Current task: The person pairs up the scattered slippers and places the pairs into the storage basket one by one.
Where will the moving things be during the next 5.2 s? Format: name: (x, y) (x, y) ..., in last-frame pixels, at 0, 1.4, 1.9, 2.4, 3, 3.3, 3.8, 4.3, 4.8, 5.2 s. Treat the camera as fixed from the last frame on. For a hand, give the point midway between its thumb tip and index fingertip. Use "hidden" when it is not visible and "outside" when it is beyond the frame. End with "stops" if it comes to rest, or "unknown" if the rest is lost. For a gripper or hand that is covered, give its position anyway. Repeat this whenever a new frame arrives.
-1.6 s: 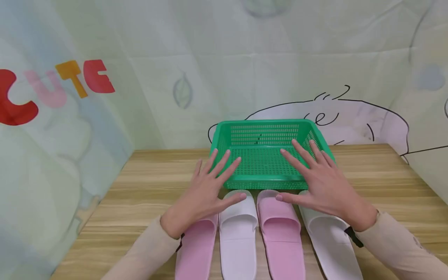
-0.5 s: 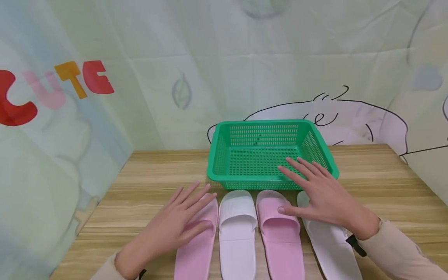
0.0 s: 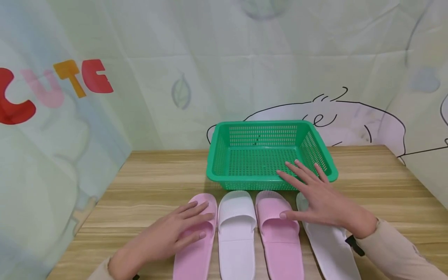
pink slipper: (195, 244) (196, 244) (191, 244) (199, 244) (210, 236) (212, 232) (216, 225) (217, 224) (211, 219) (212, 219)
left hand: (202, 224) (183, 222) (182, 223) (185, 230) (191, 226) (192, 222) (194, 216) (195, 216) (190, 214) (192, 214)

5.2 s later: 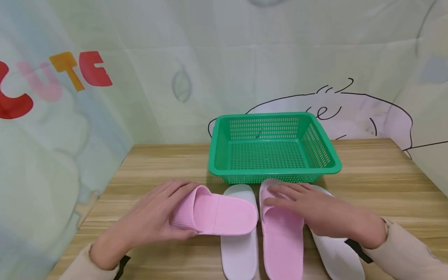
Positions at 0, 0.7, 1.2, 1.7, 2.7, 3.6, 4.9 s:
pink slipper: (212, 213) (218, 210) (217, 200) (215, 191) (230, 194) (232, 194) (241, 194)
pink slipper: (283, 229) (291, 226) (296, 205) (306, 193) (305, 185) (297, 184) (294, 189)
left hand: (191, 208) (198, 203) (201, 195) (196, 187) (216, 187) (228, 186) (241, 189)
right hand: (279, 205) (293, 209) (301, 199) (308, 192) (308, 183) (300, 179) (292, 184)

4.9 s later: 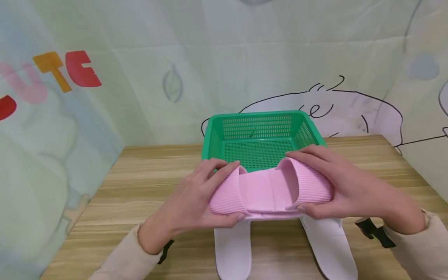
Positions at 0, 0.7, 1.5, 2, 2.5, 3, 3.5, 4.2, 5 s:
pink slipper: (232, 194) (234, 197) (241, 198) (245, 199) (243, 197) (246, 200) (249, 201) (251, 203) (263, 179)
pink slipper: (286, 188) (280, 191) (277, 193) (277, 194) (278, 190) (280, 191) (281, 191) (282, 191) (294, 176)
left hand: (232, 189) (235, 192) (241, 194) (245, 194) (244, 192) (247, 199) (251, 198) (254, 199) (226, 183)
right hand: (283, 183) (273, 187) (265, 193) (262, 194) (268, 187) (271, 189) (270, 190) (269, 188) (286, 175)

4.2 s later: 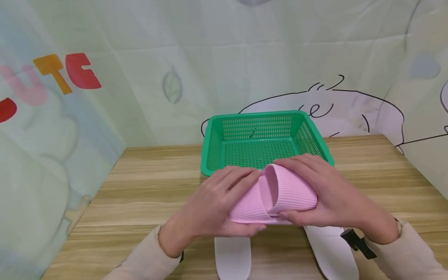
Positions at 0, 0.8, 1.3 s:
pink slipper: (251, 204) (262, 180) (270, 164)
pink slipper: (281, 191) (294, 176) (301, 162)
left hand: (253, 200) (225, 183) (223, 192)
right hand: (268, 189) (285, 175) (293, 161)

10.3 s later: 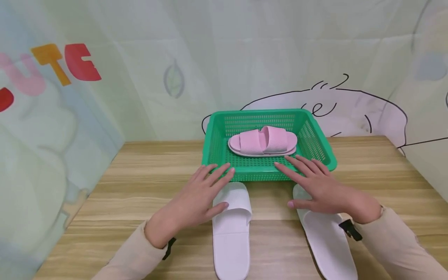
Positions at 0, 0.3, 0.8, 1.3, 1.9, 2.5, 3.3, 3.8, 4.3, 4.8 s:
white slipper: (232, 232) (232, 232) (232, 232) (232, 232) (232, 231) (239, 233) (240, 225) stops
left hand: (222, 186) (223, 186) (223, 185) (222, 201) (227, 205) (218, 208) (215, 220) (215, 221) stops

